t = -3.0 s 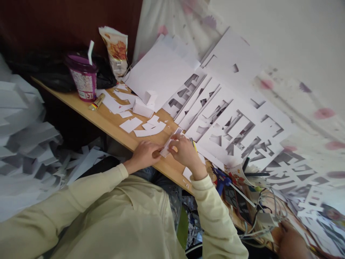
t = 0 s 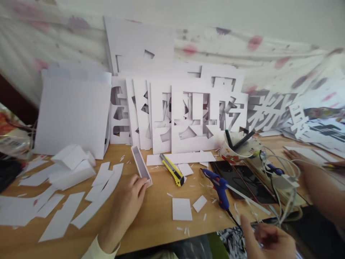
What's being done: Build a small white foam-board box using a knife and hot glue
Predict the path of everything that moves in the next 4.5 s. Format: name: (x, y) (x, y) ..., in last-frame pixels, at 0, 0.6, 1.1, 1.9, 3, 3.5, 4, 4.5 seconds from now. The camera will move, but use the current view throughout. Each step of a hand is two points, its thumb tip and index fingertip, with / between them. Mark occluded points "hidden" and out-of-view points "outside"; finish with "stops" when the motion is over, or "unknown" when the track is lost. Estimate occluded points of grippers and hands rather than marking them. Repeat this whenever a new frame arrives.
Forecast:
blue hot glue gun: (218, 186) (227, 184) (227, 201) (205, 234) (200, 231) (203, 227) (209, 223) (213, 219)
white foam-board strip: hidden hidden (143, 169) (160, 192) (158, 195) (158, 197) (158, 198) (156, 195)
left hand: (145, 181)/(147, 183) (146, 180)/(146, 179) (141, 167)/(143, 168) (146, 197)/(153, 197) (144, 200)/(150, 201) (143, 200)/(151, 203) (138, 203)/(147, 206) (138, 196)/(142, 200)
right hand: (233, 209)/(252, 225) (218, 183)/(217, 185) (215, 194)/(206, 198) (204, 255)/(185, 244) (195, 242)/(183, 219) (198, 229)/(188, 230) unknown

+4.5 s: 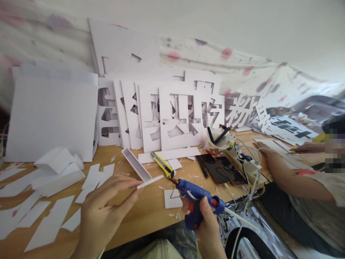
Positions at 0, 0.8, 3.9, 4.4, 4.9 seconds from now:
blue hot glue gun: (198, 197) (196, 198) (199, 201) (202, 201) (210, 183)
white foam-board strip: (150, 182) (150, 182) (156, 177) (156, 178) (155, 179)
left hand: (134, 186)/(138, 187) (140, 183)/(138, 185) (144, 183)/(143, 183) (146, 182)/(144, 184) (144, 181)/(142, 186)
right hand: (201, 197)/(185, 206) (198, 197)/(181, 203) (191, 206)/(188, 202) (199, 205)/(192, 194) (202, 182)/(193, 185)

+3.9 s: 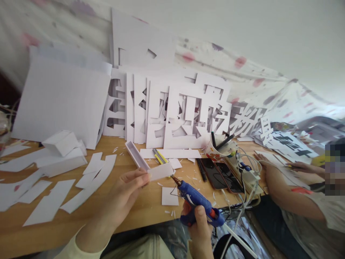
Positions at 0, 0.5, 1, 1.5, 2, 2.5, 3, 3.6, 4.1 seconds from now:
narrow white foam-board box: (137, 158) (137, 158) (137, 158) (137, 158) (137, 158) (139, 161) (138, 167) stops
blue hot glue gun: (198, 201) (200, 201) (210, 186) (205, 178) stops
white foam-board strip: (160, 172) (160, 173) (159, 174) (144, 163) (152, 167) (137, 177) (145, 174) stops
left hand: (149, 176)/(147, 176) (151, 175)/(148, 177) (149, 174)/(146, 178) (137, 165)/(128, 164) (149, 164)/(144, 165) (132, 173)/(125, 174) (143, 174)/(144, 176) (144, 173)/(140, 175) (143, 174)/(138, 175)
right hand: (189, 205)/(186, 201) (198, 205)/(190, 194) (204, 183)/(193, 186) (200, 176)/(204, 176) (191, 188)/(188, 189) (141, 162)/(136, 152) (139, 166)/(137, 164) stops

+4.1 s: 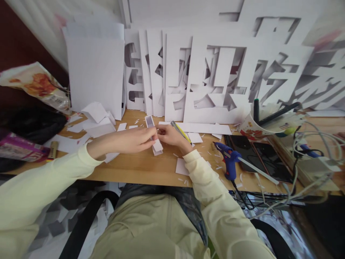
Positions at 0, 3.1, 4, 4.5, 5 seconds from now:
left hand: (155, 141)/(152, 143) (155, 146)/(154, 152) (157, 144)/(158, 149) (158, 152)/(156, 143) (155, 149)/(156, 145)

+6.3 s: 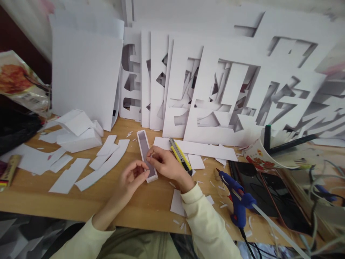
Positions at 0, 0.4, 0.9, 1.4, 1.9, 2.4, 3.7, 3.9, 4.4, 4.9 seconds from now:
left hand: (148, 170)/(145, 171) (152, 174)/(145, 171) (154, 174)/(145, 169) (155, 174)/(146, 169) (152, 172)/(146, 170) (152, 171)/(146, 170) (153, 174)/(139, 168) (153, 174)/(140, 168) (152, 173)/(139, 168) (134, 176)/(135, 174)

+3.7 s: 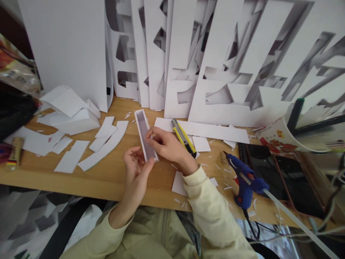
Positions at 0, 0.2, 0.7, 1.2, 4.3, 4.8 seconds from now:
left hand: (153, 156)/(138, 150) (153, 157)/(139, 150) (152, 156)/(138, 150) (132, 159)/(134, 157) (135, 181)/(126, 197) (127, 161)/(140, 152)
right hand: (147, 141)/(148, 142) (148, 141)/(148, 141) (148, 141)/(148, 142) (147, 141)/(148, 142) (184, 137)/(181, 138) (191, 161)/(189, 163)

